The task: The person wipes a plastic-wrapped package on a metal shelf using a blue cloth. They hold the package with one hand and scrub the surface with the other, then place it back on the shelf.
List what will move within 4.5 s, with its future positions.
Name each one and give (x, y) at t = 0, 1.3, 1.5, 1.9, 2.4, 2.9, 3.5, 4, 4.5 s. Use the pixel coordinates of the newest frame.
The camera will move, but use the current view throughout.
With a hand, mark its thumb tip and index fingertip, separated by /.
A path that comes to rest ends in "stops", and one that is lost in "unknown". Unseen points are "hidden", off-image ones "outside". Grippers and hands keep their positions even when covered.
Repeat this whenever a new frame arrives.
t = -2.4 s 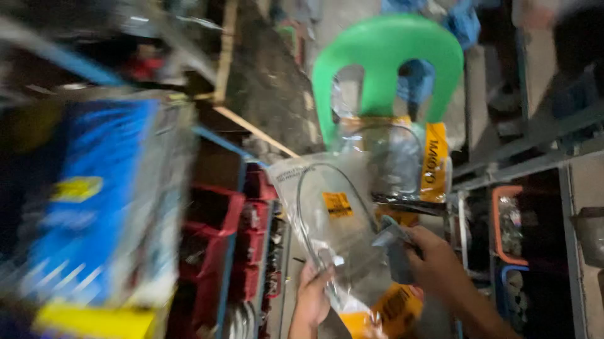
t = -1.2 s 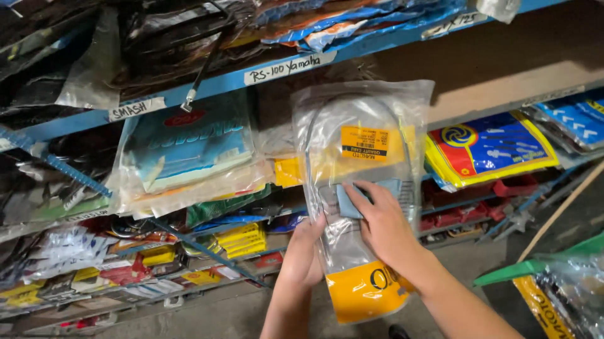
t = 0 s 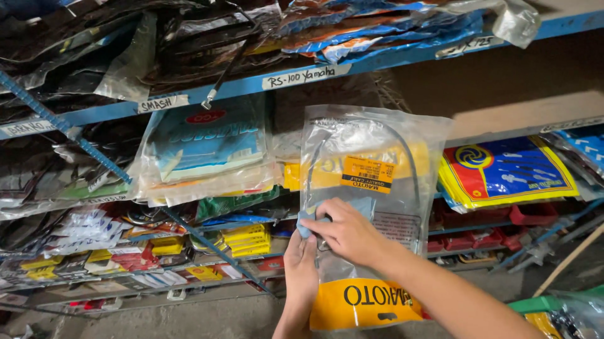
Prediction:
clear and yellow Makoto cable package: (370, 212) (369, 220) (365, 223) (361, 218) (365, 217) (357, 216) (345, 191) (360, 187) (358, 186)
blue cloth: (308, 223) (316, 143) (293, 162) (401, 115) (304, 184) (360, 156) (319, 198) (351, 154) (319, 229)
left hand: (312, 239)/(315, 223) (325, 238)/(325, 224) (320, 240)/(321, 227) (317, 239)/(318, 226) (321, 238)/(323, 225) (321, 233)/(324, 224) (305, 214)/(311, 200) (345, 252)/(339, 236) (322, 250)/(320, 230)
right hand: (320, 233)/(303, 224) (319, 152)/(314, 144) (300, 174)/(284, 158) (404, 136)/(401, 108) (306, 197)/(288, 187) (356, 175)/(345, 154) (334, 223)/(316, 202) (352, 157)/(348, 149) (340, 249)/(316, 238)

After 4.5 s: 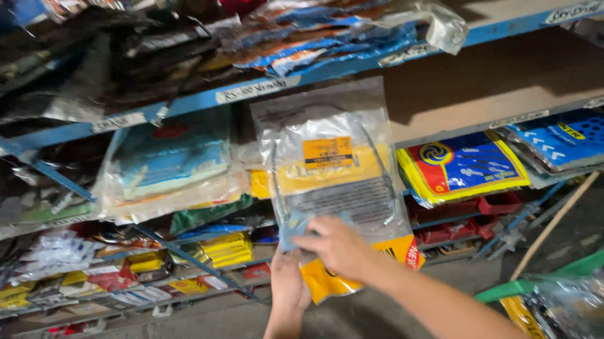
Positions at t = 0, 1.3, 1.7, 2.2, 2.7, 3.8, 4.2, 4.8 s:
clear and yellow Makoto cable package: (334, 186) (352, 183) (347, 203) (346, 202) (347, 200) (357, 197) (363, 203) (355, 203)
blue cloth: (296, 231) (311, 223) (326, 140) (323, 112) (296, 178) (304, 166) (379, 125) (313, 166)
left hand: (300, 252)/(298, 232) (324, 247)/(328, 232) (316, 255)/(329, 246) (320, 260)/(327, 253) (326, 253)/(339, 246) (334, 246)/(340, 236) (341, 254)/(338, 240) (333, 253)/(329, 240)
right hand: (318, 250)/(294, 239) (327, 245)/(313, 233) (330, 160)/(321, 146) (331, 130)/(321, 112) (301, 189)/(287, 181) (305, 188)/(296, 168) (375, 137)/(376, 126) (323, 188)/(304, 174)

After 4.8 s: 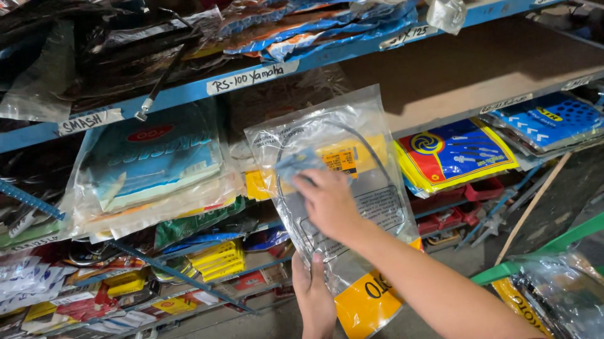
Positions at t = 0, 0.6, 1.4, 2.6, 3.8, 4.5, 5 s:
clear and yellow Makoto cable package: (340, 207) (329, 206) (331, 211) (314, 200) (303, 199) (302, 192) (315, 201)
blue cloth: (298, 168) (335, 141) (303, 205) (303, 185) (306, 231) (298, 235) (328, 182)
left hand: (317, 259)/(312, 245) (319, 251)/(289, 219) (302, 237)/(285, 219) (279, 219)/(265, 204) (264, 214)/(252, 199) (266, 212)/(252, 195) (267, 214)/(258, 198)
right hand: (308, 191)/(289, 176) (332, 169)/(325, 147) (314, 223)/(297, 210) (316, 207)/(299, 199) (328, 231)/(313, 239) (322, 247)/(305, 250) (345, 204)/(324, 188)

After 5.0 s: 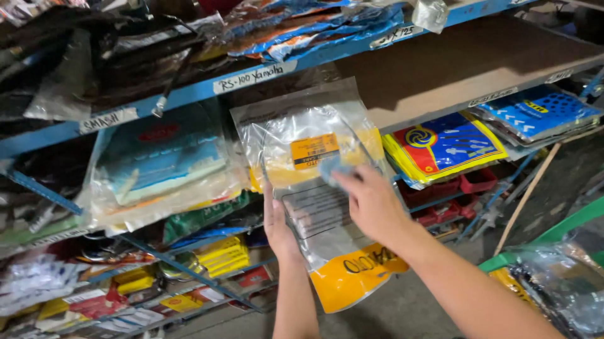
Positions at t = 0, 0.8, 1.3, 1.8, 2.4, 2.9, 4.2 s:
clear and yellow Makoto cable package: (321, 188) (330, 195) (343, 204) (330, 199) (334, 185) (341, 205) (340, 215)
blue cloth: (334, 169) (335, 148) (353, 138) (343, 168) (323, 206) (318, 230) (311, 215)
left hand: (274, 202)/(265, 186) (294, 247)/(284, 224) (308, 252)/(297, 226) (290, 256)/(277, 233) (314, 237)/(293, 219) (311, 266)/(311, 236) (311, 255)/(297, 214)
right hand: (351, 191)/(330, 175) (333, 174)/(333, 146) (354, 170)/(351, 134) (368, 177)/(351, 152) (331, 241)/(314, 223) (330, 262)/(315, 237) (317, 259)/(305, 232)

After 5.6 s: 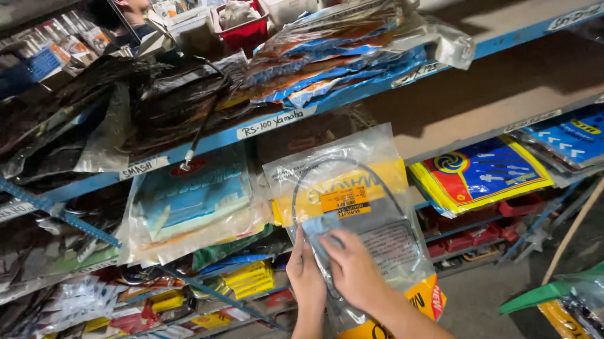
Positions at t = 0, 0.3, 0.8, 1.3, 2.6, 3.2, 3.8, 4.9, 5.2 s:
clear and yellow Makoto cable package: (353, 231) (353, 234) (356, 230) (347, 239) (349, 230) (358, 232) (338, 223) (343, 233) (344, 233)
blue cloth: (321, 231) (386, 202) (315, 240) (407, 218) (325, 214) (309, 225) (322, 208) (363, 165) (292, 191)
left hand: (308, 249)/(301, 230) (310, 247)/(304, 228) (309, 240)/(302, 221) (303, 237)/(300, 219) (304, 233)/(299, 216) (312, 236)/(310, 221) (294, 219)/(283, 202) (300, 238)/(291, 220) (299, 238)/(289, 220)
right hand: (335, 257)/(317, 236) (394, 229)/(387, 208) (333, 270)/(318, 248) (389, 239)/(383, 221) (333, 233)/(318, 204) (319, 234)/(313, 205) (336, 207)/(323, 196) (367, 174)/(367, 158) (304, 203)/(295, 190)

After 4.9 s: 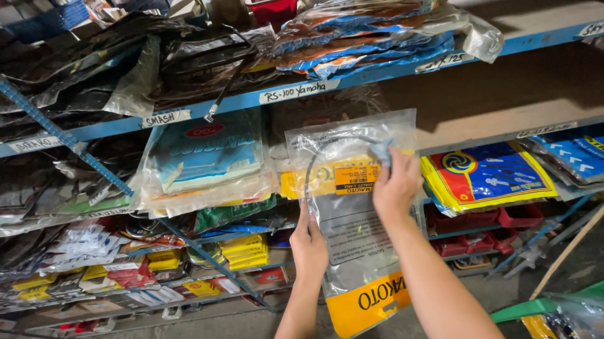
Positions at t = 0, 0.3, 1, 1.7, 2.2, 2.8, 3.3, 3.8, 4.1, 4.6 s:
clear and yellow Makoto cable package: (357, 218) (358, 218) (358, 224) (346, 211) (357, 199) (343, 200) (347, 201) (339, 200) (344, 205) (354, 183)
blue cloth: (382, 153) (309, 173) (310, 196) (353, 175) (355, 158) (390, 188) (309, 260) (390, 264) (440, 291) (407, 274)
left hand: (313, 220)/(305, 202) (312, 220)/(303, 202) (312, 221)/(305, 204) (299, 218)/(290, 202) (333, 238)/(316, 213) (308, 221)/(301, 202) (308, 224)/(299, 204) (294, 214)/(290, 196) (294, 214)/(289, 195) (296, 188)/(294, 169)
right hand: (385, 162)/(387, 145) (319, 186)/(312, 172) (316, 212)/(314, 195) (359, 186)/(357, 172) (350, 165)/(349, 151) (384, 195)/(387, 179) (319, 267)/(312, 255) (389, 257)/(382, 245) (456, 278)/(447, 263) (400, 269)/(399, 248)

